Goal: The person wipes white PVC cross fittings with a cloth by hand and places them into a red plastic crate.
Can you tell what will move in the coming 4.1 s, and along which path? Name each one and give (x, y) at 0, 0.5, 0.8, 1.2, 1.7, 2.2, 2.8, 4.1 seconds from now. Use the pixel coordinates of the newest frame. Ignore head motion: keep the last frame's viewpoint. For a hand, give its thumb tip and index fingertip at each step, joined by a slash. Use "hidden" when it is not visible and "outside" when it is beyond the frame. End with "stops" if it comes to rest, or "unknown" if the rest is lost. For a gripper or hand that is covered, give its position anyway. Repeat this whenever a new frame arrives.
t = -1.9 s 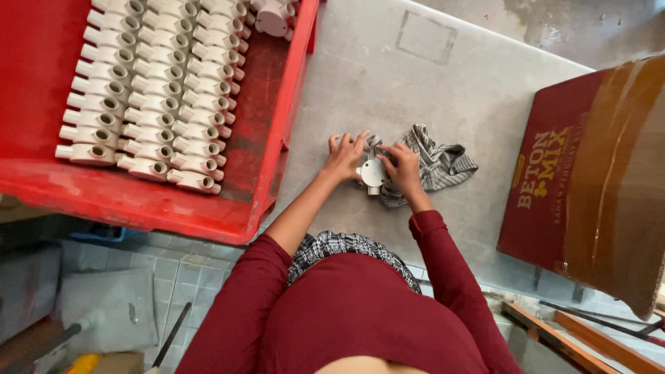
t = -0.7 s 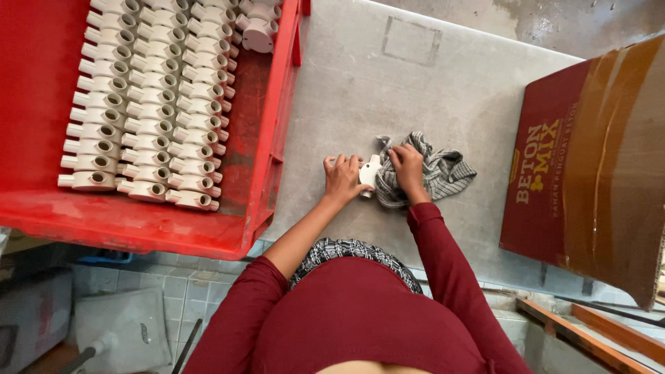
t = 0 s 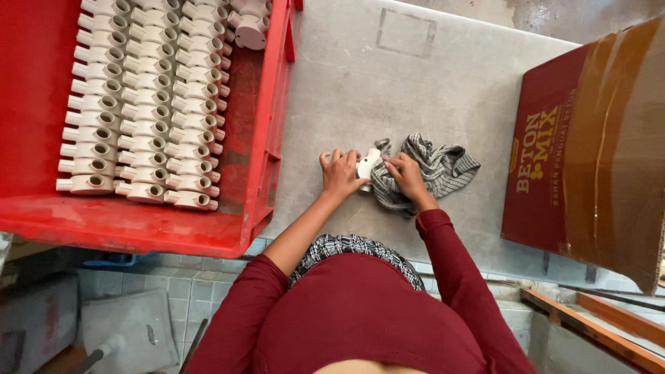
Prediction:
white PVC cross fitting: (367, 166) (365, 165) (368, 167) (372, 165) (372, 166) (373, 166) (372, 166) (388, 169)
grey striped cloth: (428, 172) (423, 162) (424, 166) (422, 171) (437, 176) (449, 178) (442, 179) (459, 188)
left hand: (367, 183)/(359, 158) (362, 183)/(362, 156) (361, 182)/(361, 156) (359, 183)/(360, 159) (369, 184)/(366, 154) (369, 183)/(363, 155) (369, 183)/(363, 153) (394, 185)/(394, 146)
right hand: (385, 163)/(382, 159) (370, 163)/(369, 148) (375, 178)/(369, 169) (374, 173)/(368, 163) (407, 159)/(405, 150) (402, 182)/(397, 173) (399, 187)/(395, 175) (415, 195)/(412, 186)

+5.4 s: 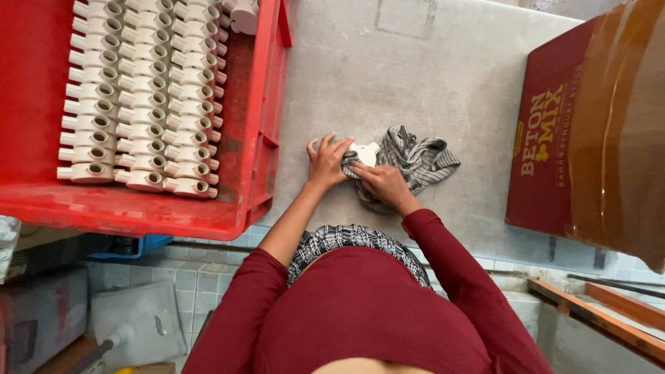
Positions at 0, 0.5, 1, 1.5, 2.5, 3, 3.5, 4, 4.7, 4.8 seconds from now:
grey striped cloth: (409, 166) (413, 162) (411, 162) (431, 151) (416, 148) (409, 148) (416, 145) (445, 162) (438, 167) (441, 167)
right hand: (362, 175)/(352, 168) (364, 173)/(361, 151) (351, 168)/(351, 148) (378, 164)/(380, 166) (360, 155)/(356, 147) (351, 163)/(346, 157) (364, 141)/(362, 140) (407, 143)/(405, 144) (391, 174)/(388, 166) (394, 169)/(397, 158)

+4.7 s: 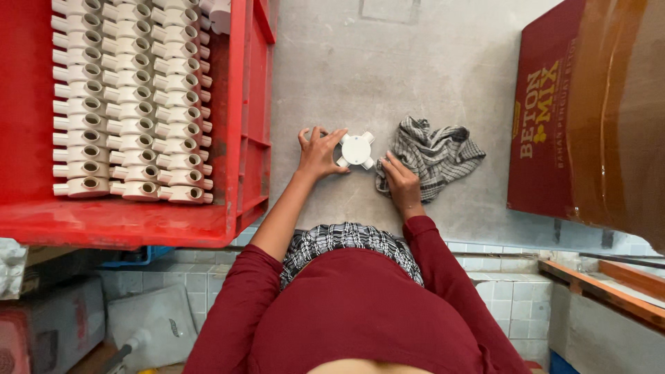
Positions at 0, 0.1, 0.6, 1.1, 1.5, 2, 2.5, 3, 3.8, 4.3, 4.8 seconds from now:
white PVC cross fitting: (356, 150) (355, 150) (356, 149) (352, 151) (353, 158) (350, 157) (346, 155) stops
grey striped cloth: (431, 156) (434, 156) (440, 142) (420, 131) (437, 136) (418, 133) (415, 130) (430, 137) (430, 144) (416, 132) (410, 135)
left hand: (346, 171)/(346, 131) (345, 171)/(345, 131) (346, 170)/(344, 131) (345, 171)/(341, 129) (330, 160)/(357, 135) (351, 211)/(351, 163) (357, 210)/(347, 162) (356, 202)/(344, 158) (355, 201)/(346, 157) (349, 197)/(348, 163) (349, 200)/(347, 165)
right hand: (384, 167)/(380, 158) (387, 162)/(388, 150) (387, 135)/(383, 124) (355, 137)/(350, 131) (383, 158)/(377, 150) (354, 137)/(350, 134) (351, 133)/(350, 129) (372, 149)/(372, 145) (373, 158)/(375, 156) (354, 124)/(353, 121) (357, 130)/(353, 119)

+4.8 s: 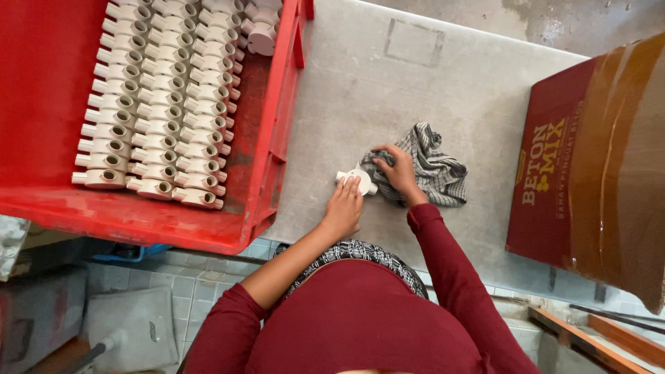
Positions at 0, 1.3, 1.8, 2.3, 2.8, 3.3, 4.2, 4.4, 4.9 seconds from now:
grey striped cloth: (423, 169) (406, 178) (427, 185) (426, 185) (423, 187) (416, 192) (398, 189) (405, 192) (413, 197)
left hand: (357, 223)/(359, 190) (358, 211)/(343, 171) (357, 209)/(349, 178) (359, 208)/(350, 178) (358, 208)/(350, 176) (355, 207)/(352, 166) (362, 172)/(359, 164) stops
right hand: (373, 158)/(370, 148) (355, 191)/(349, 185) (372, 172)/(370, 167) (367, 179)/(367, 175) (369, 180)/(366, 173) (372, 198)/(363, 193) (348, 212)/(350, 213) (359, 213)/(359, 213) (375, 212)/(373, 205)

